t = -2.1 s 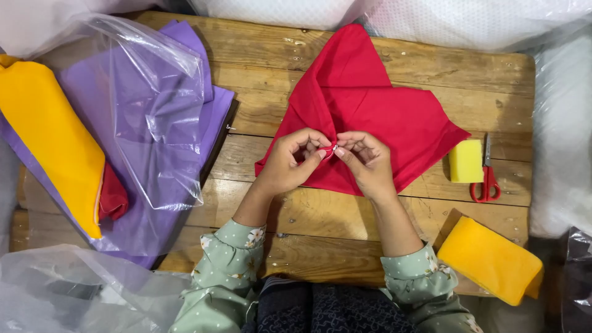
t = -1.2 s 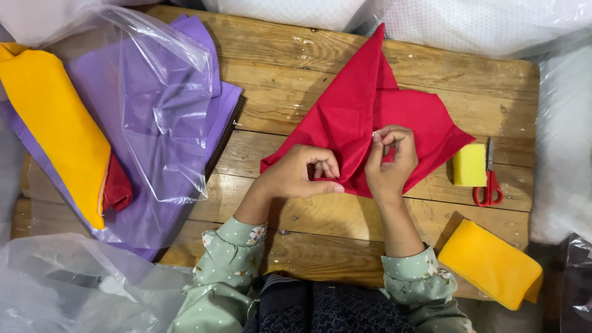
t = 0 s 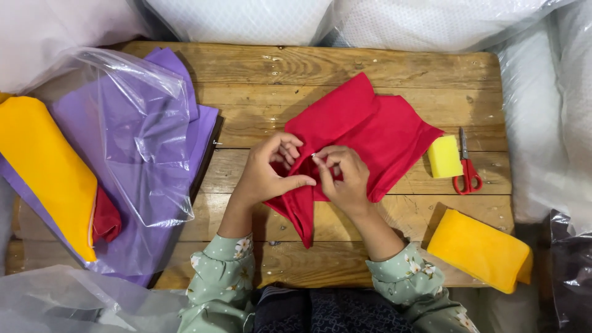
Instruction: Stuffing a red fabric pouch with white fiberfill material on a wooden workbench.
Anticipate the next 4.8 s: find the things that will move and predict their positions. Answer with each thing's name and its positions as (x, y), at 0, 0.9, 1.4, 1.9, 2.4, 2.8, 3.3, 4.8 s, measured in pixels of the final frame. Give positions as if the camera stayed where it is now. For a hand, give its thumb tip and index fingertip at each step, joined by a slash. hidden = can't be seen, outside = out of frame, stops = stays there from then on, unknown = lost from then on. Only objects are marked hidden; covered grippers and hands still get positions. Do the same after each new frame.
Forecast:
red fabric zipper pouch: (347, 143) (341, 153) (346, 154) (340, 157) (335, 160) (327, 165) (304, 208) (332, 234)
left hand: (315, 182)/(300, 144) (312, 169)/(300, 133) (315, 163)/(313, 163) (306, 156)/(317, 154) (304, 160)/(310, 149) (247, 169)/(245, 153) (201, 218)/(193, 205) (202, 246)/(230, 221)
right hand: (316, 157)/(327, 169) (340, 141)/(350, 158) (347, 138)/(356, 155) (384, 125)/(394, 136) (363, 137)/(362, 134) (394, 169)/(395, 170) (415, 237)/(421, 234) (463, 227)/(444, 210)

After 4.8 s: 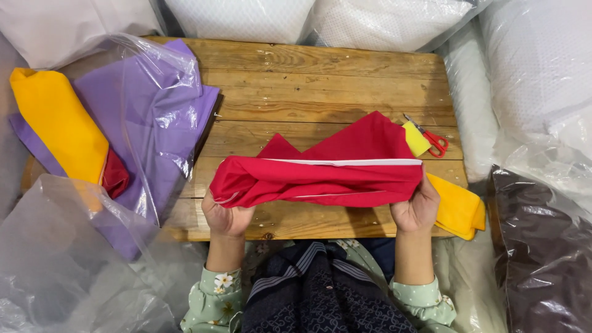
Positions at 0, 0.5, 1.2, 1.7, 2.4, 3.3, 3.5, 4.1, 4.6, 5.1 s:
red fabric zipper pouch: (319, 171) (286, 181) (306, 168) (311, 165) (301, 162) (308, 166) (304, 168) (304, 167) (307, 162) (311, 155)
left hand: (209, 178)/(234, 158) (188, 186)/(225, 157) (220, 154)/(237, 138) (236, 151)/(254, 141) (201, 151)/(192, 132) (238, 160)/(228, 135) (247, 158)/(239, 138) (253, 169)/(264, 166) (262, 170)/(251, 135) (276, 177)/(244, 126)
right hand: (423, 166)/(408, 155) (375, 185)/(368, 188) (410, 160)/(402, 145) (397, 153)/(380, 147) (410, 157)/(401, 139) (388, 147)/(377, 144) (381, 149)/(373, 151) (326, 166)/(330, 166) (360, 163)/(365, 135) (384, 145)/(383, 133)

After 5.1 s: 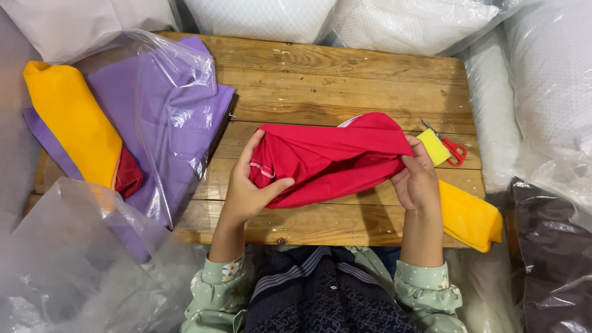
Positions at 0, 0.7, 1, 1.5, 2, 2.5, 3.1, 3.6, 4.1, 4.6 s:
red fabric zipper pouch: (328, 162) (325, 168) (310, 162) (316, 168) (319, 172) (315, 169) (321, 169) (329, 162) (345, 146) (345, 146)
clear plastic bag of fiberfill: (92, 261) (92, 261) (92, 261) (92, 261) (92, 261) (92, 261) (92, 261) (92, 261) (92, 261) (109, 304)
left hand: (293, 185)/(261, 130) (301, 189)/(277, 119) (267, 173)/(249, 119) (295, 151)/(294, 141) (290, 190)/(301, 151) (298, 190)/(304, 159) (301, 164)/(302, 128) (297, 155)/(304, 144) (112, 291)/(98, 290) (95, 295)/(64, 298)
right hand: (402, 153)/(402, 141) (349, 181)/(342, 175) (342, 198)/(344, 152) (337, 191)/(335, 153) (352, 208)/(346, 171) (347, 182)/(347, 166) (355, 187)/(335, 155) (358, 188)/(350, 147) (236, 235)/(223, 212) (153, 277)/(140, 279)

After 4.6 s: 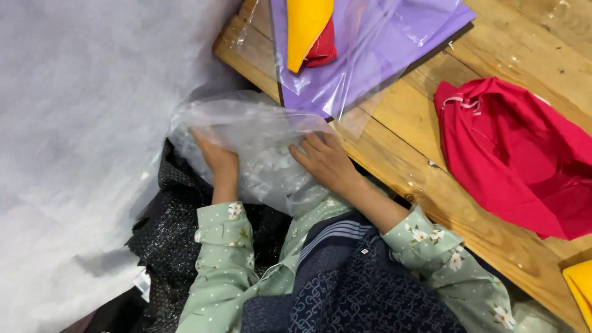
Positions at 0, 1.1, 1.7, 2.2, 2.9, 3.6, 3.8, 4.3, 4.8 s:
clear plastic bag of fiberfill: (254, 150) (227, 187) (251, 152) (234, 164) (339, 134) stops
large clump of white fiberfill: hidden hidden hidden (260, 160) (272, 157) (279, 171) (300, 170) (553, 170) (546, 151)
left hand: (236, 135)/(216, 121) (237, 174)/(245, 140) (208, 108)/(199, 91) (238, 162)/(244, 140) (259, 156)/(255, 136) (262, 219)/(271, 139) (312, 218)/(325, 145) (537, 188)/(590, 137) (548, 139)/(561, 138)
right hand: (303, 153)/(292, 148) (264, 178)/(233, 137) (303, 210)/(309, 211) (285, 147)/(277, 126) (285, 170)/(279, 163) (294, 183)/(291, 167) (310, 180)/(309, 163) (493, 209)/(501, 191) (536, 183)/(549, 167)

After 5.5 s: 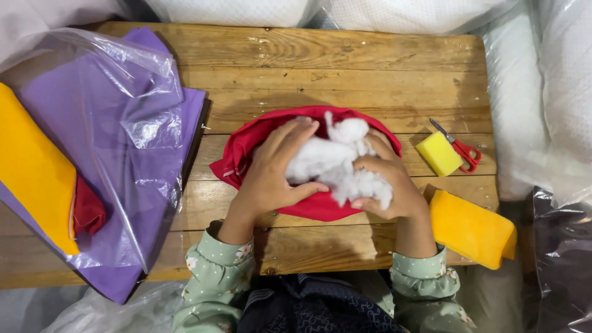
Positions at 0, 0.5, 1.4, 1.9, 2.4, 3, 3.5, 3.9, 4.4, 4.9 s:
large clump of white fiberfill: (337, 161) (321, 162) (326, 166) (318, 167) (316, 152) (312, 155) (310, 155) (312, 159) (314, 163) (320, 156)
left hand: (328, 192)/(317, 124) (281, 170)/(291, 159) (301, 176)/(303, 157) (308, 187)/(312, 147) (288, 156)/(286, 126) (267, 133)/(269, 119) (303, 177)/(304, 155) (282, 175)/(282, 152) (287, 174)/(290, 155) (323, 181)/(318, 137)
right hand: (348, 209)/(357, 174) (346, 159)/(348, 149) (354, 152)/(353, 141) (320, 186)/(318, 164) (331, 162)/(344, 142) (300, 195)/(303, 193) (315, 173)/(310, 153) (335, 157)/(340, 144) (335, 161)/(329, 150) (312, 174)/(313, 156)

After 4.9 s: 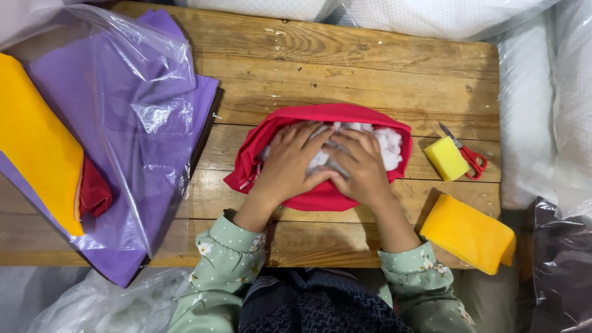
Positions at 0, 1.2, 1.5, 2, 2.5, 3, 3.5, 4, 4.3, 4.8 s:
large clump of white fiberfill: (331, 150) (308, 133) (310, 140) (319, 137) (328, 131) (337, 117) stops
small clump of white fiberfill: hidden hidden hidden hidden hidden hidden hidden outside outside (293, 183)
left hand: (333, 175)/(331, 131) (359, 172)/(358, 145) (323, 149)/(326, 128) (325, 174)/(311, 127) (307, 143)/(301, 125) (223, 298)/(220, 293) outside/(121, 314) outside outside (281, 206)/(288, 208)
right hand: (323, 167)/(325, 149) (348, 157)/(351, 157) (348, 159)/(347, 140) (339, 157)/(328, 150) (350, 131)/(336, 120) (286, 223)/(277, 224) outside outside outside (303, 192)/(310, 164)

